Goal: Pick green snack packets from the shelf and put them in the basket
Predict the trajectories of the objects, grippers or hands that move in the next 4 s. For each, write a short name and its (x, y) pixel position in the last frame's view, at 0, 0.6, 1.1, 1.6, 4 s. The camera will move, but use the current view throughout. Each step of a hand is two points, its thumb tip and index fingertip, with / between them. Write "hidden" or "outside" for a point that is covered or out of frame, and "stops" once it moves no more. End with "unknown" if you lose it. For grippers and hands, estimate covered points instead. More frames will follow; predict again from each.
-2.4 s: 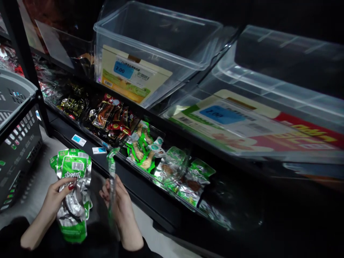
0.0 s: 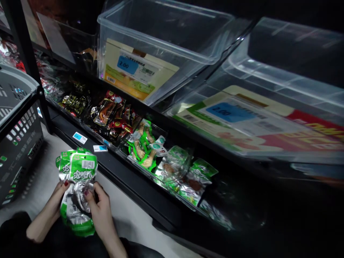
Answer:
bunch of green snack packets: (77, 188) (71, 182) (72, 182) (72, 184) (72, 187)
green and silver snack packet: (80, 195) (129, 190) (114, 180) (125, 191) hidden
right hand: (86, 190)/(83, 191) (126, 188)/(121, 190) (120, 181)/(121, 188) (126, 191)/(117, 186) (121, 185)/(117, 186)

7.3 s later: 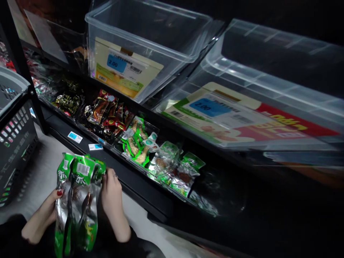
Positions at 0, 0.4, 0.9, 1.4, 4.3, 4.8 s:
bunch of green snack packets: (77, 203) (76, 197) (76, 193) (76, 193) (76, 200) (74, 195)
left hand: (66, 191)/(68, 187) (75, 189)/(76, 178) (74, 187)/(76, 180) (64, 174)/(75, 171) (75, 187)/(74, 175) (76, 183)/(75, 181)
right hand: (105, 174)/(99, 169) (93, 179)/(93, 169) (78, 188)/(78, 185) (82, 185)/(82, 174) unknown

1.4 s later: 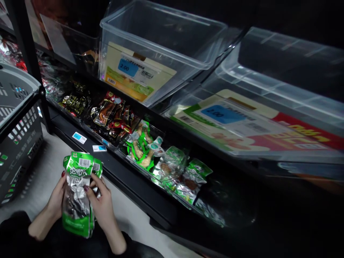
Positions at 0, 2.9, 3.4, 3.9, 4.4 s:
bunch of green snack packets: (80, 193) (80, 201) (79, 195) (75, 190) (76, 191)
green and silver snack packet: hidden (74, 206) (78, 204) (110, 185) (143, 197)
left hand: (69, 173)/(79, 171) (80, 187)/(78, 175) (80, 183)/(80, 182) (76, 178)/(74, 174) (75, 178)/(74, 173)

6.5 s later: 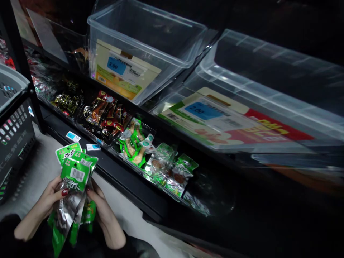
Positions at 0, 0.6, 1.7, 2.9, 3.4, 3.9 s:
bunch of green snack packets: (73, 196) (66, 197) (65, 185) (68, 191) (67, 197) (77, 201)
green and silver snack packet: hidden (62, 204) (85, 199) (125, 198) (114, 193) (95, 202)
left hand: (68, 189)/(70, 176) (66, 188)/(69, 175) (70, 181)/(70, 170) (68, 180)/(62, 158) (62, 193)/(67, 176) (69, 197)/(76, 183)

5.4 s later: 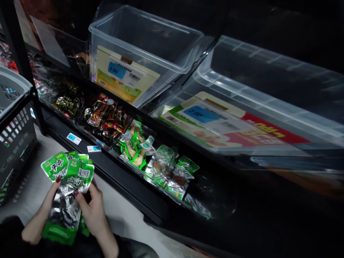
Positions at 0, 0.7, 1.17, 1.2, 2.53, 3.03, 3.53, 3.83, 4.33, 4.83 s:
bunch of green snack packets: (64, 192) (64, 189) (65, 190) (65, 190) (64, 190) (70, 197) (76, 205) (73, 198) (69, 193) (72, 195)
green and silver snack packet: (69, 202) (114, 192) (125, 196) (125, 196) (108, 187) (101, 195) (95, 204) hidden hidden hidden
right hand: (76, 192)/(75, 185) (113, 176)/(114, 176) (126, 179)/(111, 184) (126, 179)/(111, 183) (119, 171)/(117, 172) unknown

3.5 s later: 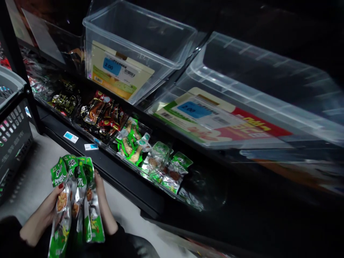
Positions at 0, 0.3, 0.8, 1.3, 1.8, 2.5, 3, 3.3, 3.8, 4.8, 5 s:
bunch of green snack packets: (74, 203) (71, 196) (67, 191) (70, 193) (67, 188) (68, 195) (71, 197) (70, 195) (68, 190) (68, 192) (69, 195)
green and silver snack packet: hidden hidden hidden (72, 194) (99, 174) (106, 183) hidden hidden hidden hidden hidden
green and silver snack packet: hidden hidden hidden hidden hidden hidden hidden hidden (67, 188) (127, 185) (129, 184)
left hand: (68, 187)/(76, 184) (68, 184)/(71, 181) (71, 180)/(68, 174) (73, 182)/(74, 182) (69, 178)/(68, 180) (59, 189)/(57, 184) (62, 188)/(59, 183) (66, 182)/(62, 183) (72, 181)/(69, 182) (61, 174)/(63, 175) (62, 174)/(66, 172)
right hand: (90, 167)/(86, 171) (90, 175)/(86, 164) (71, 196)/(76, 187) (76, 189)/(82, 187) (106, 171)/(110, 174) (102, 173)/(98, 183) unknown

